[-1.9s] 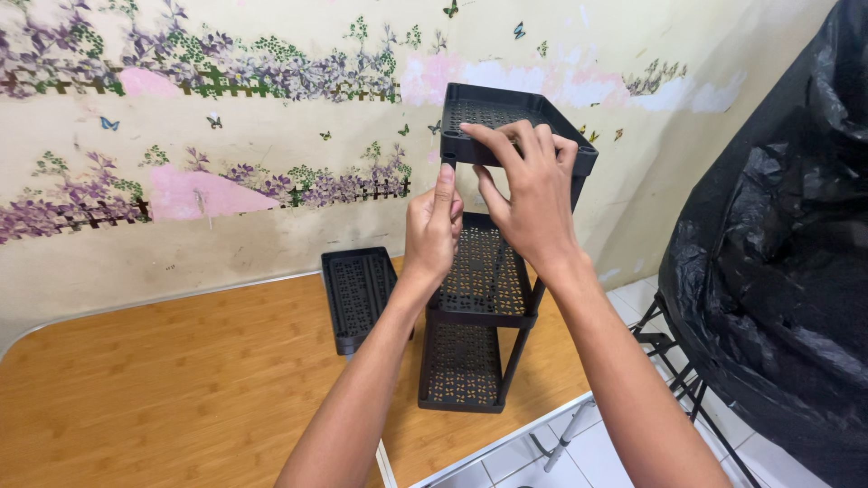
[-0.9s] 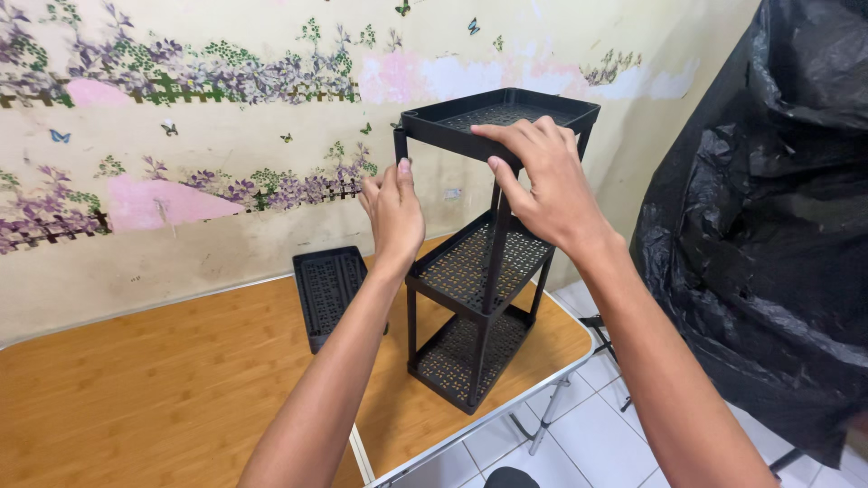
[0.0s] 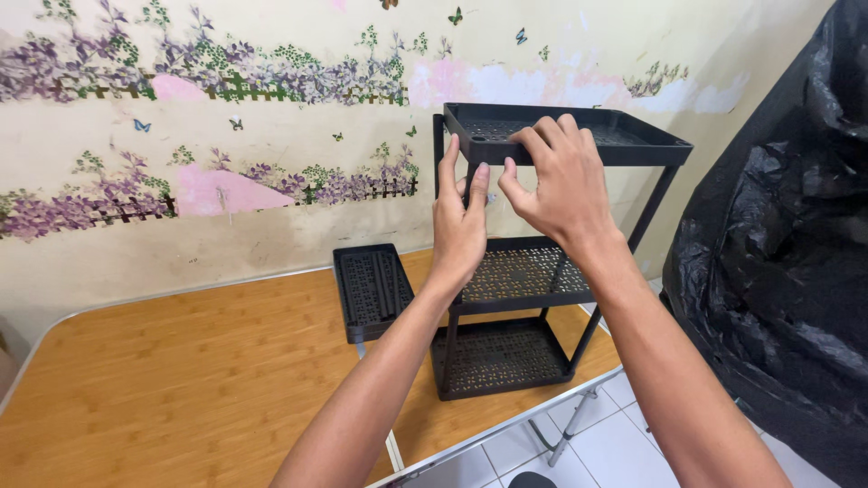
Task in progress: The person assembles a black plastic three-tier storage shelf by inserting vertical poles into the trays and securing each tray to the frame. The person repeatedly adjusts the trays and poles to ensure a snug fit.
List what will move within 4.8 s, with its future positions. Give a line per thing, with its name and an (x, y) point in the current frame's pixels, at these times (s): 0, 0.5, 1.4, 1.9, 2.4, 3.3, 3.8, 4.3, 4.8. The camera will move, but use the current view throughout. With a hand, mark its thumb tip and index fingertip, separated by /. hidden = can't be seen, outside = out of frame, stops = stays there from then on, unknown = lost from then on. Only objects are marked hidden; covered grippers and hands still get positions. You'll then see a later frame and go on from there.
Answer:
left hand: (483, 166)/(454, 134) (471, 162)/(472, 192) (470, 167)/(481, 193) (466, 163)/(473, 204) (460, 165)/(472, 189) (463, 167)/(471, 179) (458, 155)/(469, 203) (470, 161)/(470, 178) (462, 160)/(470, 201)
right hand: (509, 163)/(516, 144) (487, 173)/(511, 146) (484, 164)/(508, 137) (480, 170)/(510, 146) (481, 171)/(509, 149) (481, 159)/(508, 136) stops

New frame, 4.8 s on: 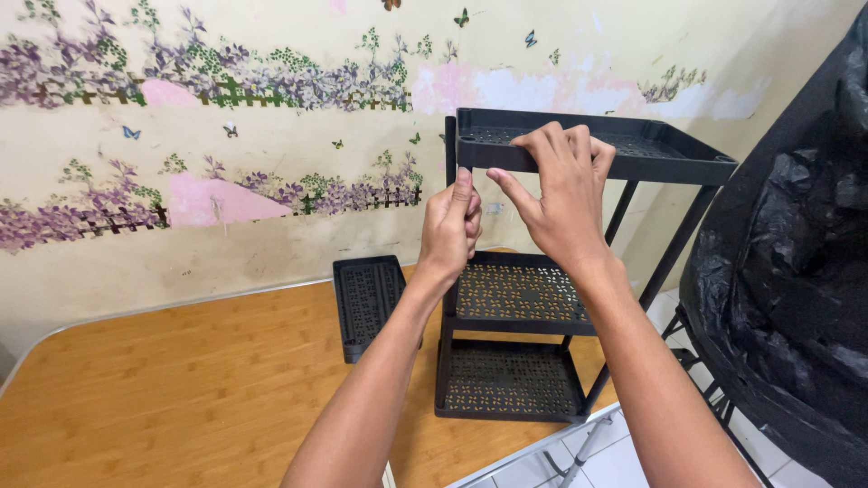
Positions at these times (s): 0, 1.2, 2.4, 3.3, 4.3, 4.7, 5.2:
left hand: (458, 173)/(468, 216) (460, 180)/(472, 219) (462, 183)/(471, 202) (450, 173)/(461, 219) (434, 167)/(470, 203) (458, 190)/(457, 197) (466, 182)/(471, 216)
right hand: (485, 173)/(515, 149) (498, 181)/(553, 168) stops

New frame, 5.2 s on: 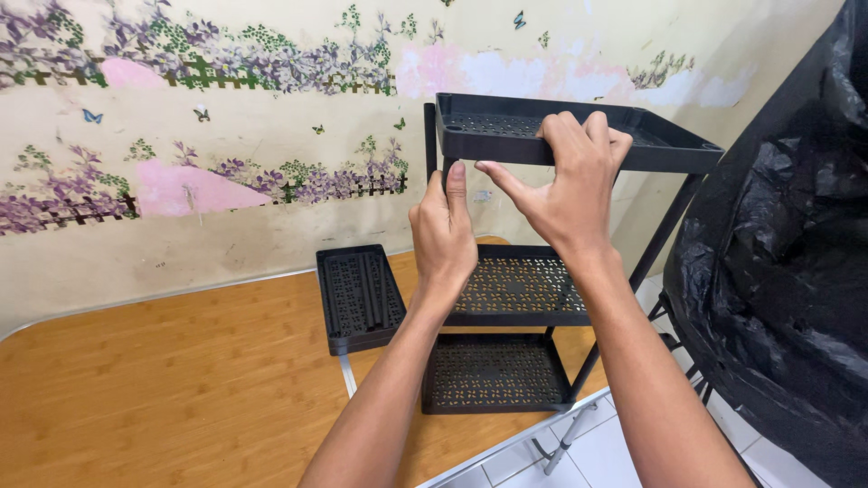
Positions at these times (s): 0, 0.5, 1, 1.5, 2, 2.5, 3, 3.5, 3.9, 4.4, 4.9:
left hand: (457, 168)/(462, 204) (455, 172)/(457, 194) (456, 160)/(462, 189) (462, 177)/(455, 183) (451, 160)/(466, 197) (456, 173)/(454, 182) (451, 164)/(460, 207) (454, 170)/(446, 180) (448, 169)/(455, 201) (437, 166)/(454, 202) (448, 156)/(454, 196)

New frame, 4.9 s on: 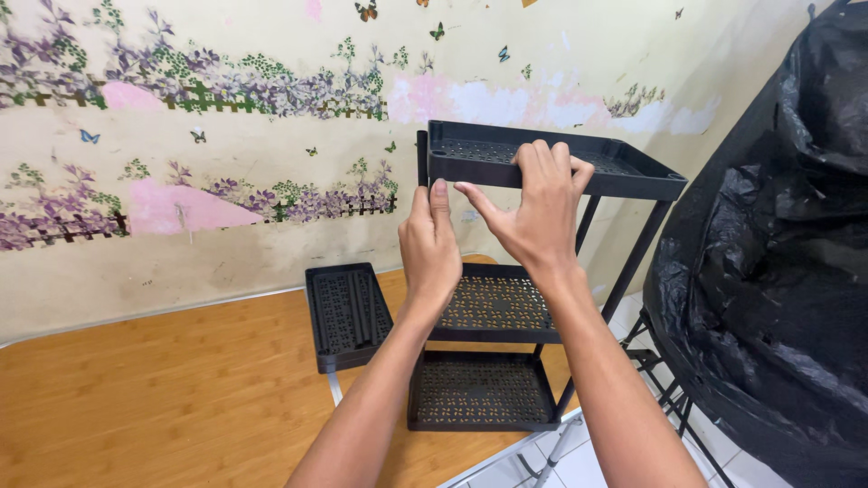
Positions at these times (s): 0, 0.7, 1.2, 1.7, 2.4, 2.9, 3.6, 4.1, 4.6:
black plastic three-tier shelf: (507, 275) (505, 277) (508, 279) (507, 276) (514, 279) (513, 273) (521, 275) (503, 275) (486, 278)
left hand: (439, 183)/(445, 219) (413, 171)/(427, 225) (434, 184)/(441, 201) (430, 185)/(442, 205) (446, 194)/(446, 204) (427, 172)/(423, 160) (522, 233)/(508, 176) (529, 263)/(481, 186) (469, 243)/(470, 239)
right hand: (457, 188)/(515, 179) (457, 185)/(516, 177) (457, 183)/(514, 174) (454, 187)/(514, 176) (567, 198)/(585, 171) (630, 206)/(645, 185) (562, 201)/(579, 183) (495, 188)/(528, 187) (550, 161)/(560, 176)

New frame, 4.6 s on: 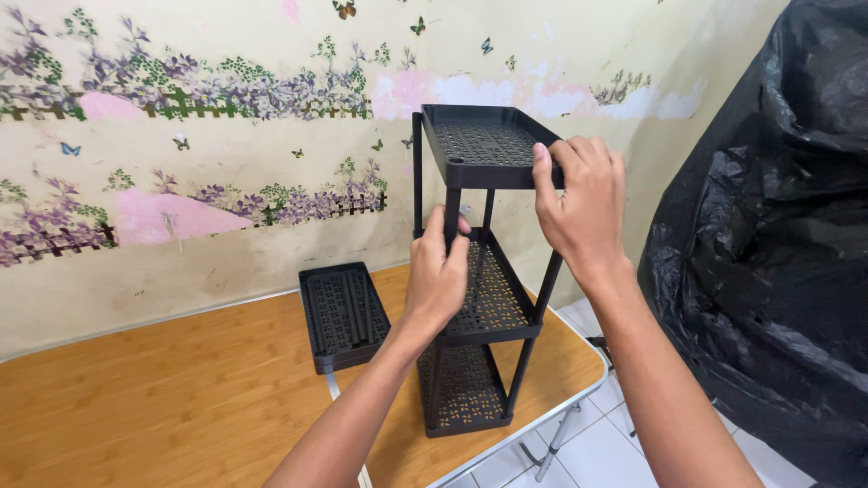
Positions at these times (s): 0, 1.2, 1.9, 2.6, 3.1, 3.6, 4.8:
left hand: (460, 234)/(461, 231) (500, 186)/(493, 162) (494, 176)/(460, 167) (492, 166)/(452, 163) (486, 164)/(451, 165) (507, 190)/(469, 152) (480, 177)/(482, 145)
right hand: (537, 149)/(547, 165) (573, 198)/(556, 220) (563, 198)/(564, 220) (528, 181)/(530, 208) (555, 191)/(529, 201) (573, 194)/(535, 204) (560, 192)/(542, 200)

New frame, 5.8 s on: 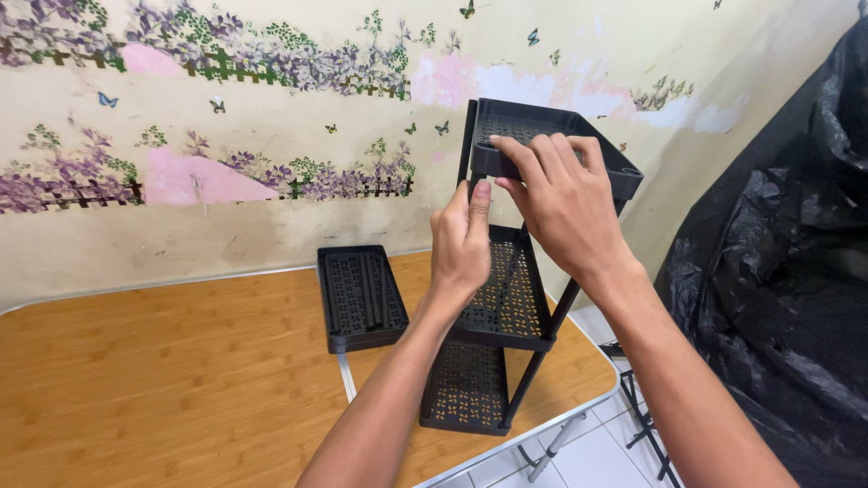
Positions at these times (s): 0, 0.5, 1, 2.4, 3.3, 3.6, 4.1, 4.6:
left hand: (483, 183)/(490, 209) (482, 189)/(486, 195) (472, 174)/(480, 222) (479, 166)/(495, 184) (469, 161)/(489, 192) (470, 169)/(489, 195) (462, 155)/(482, 203) (458, 152)/(475, 207)

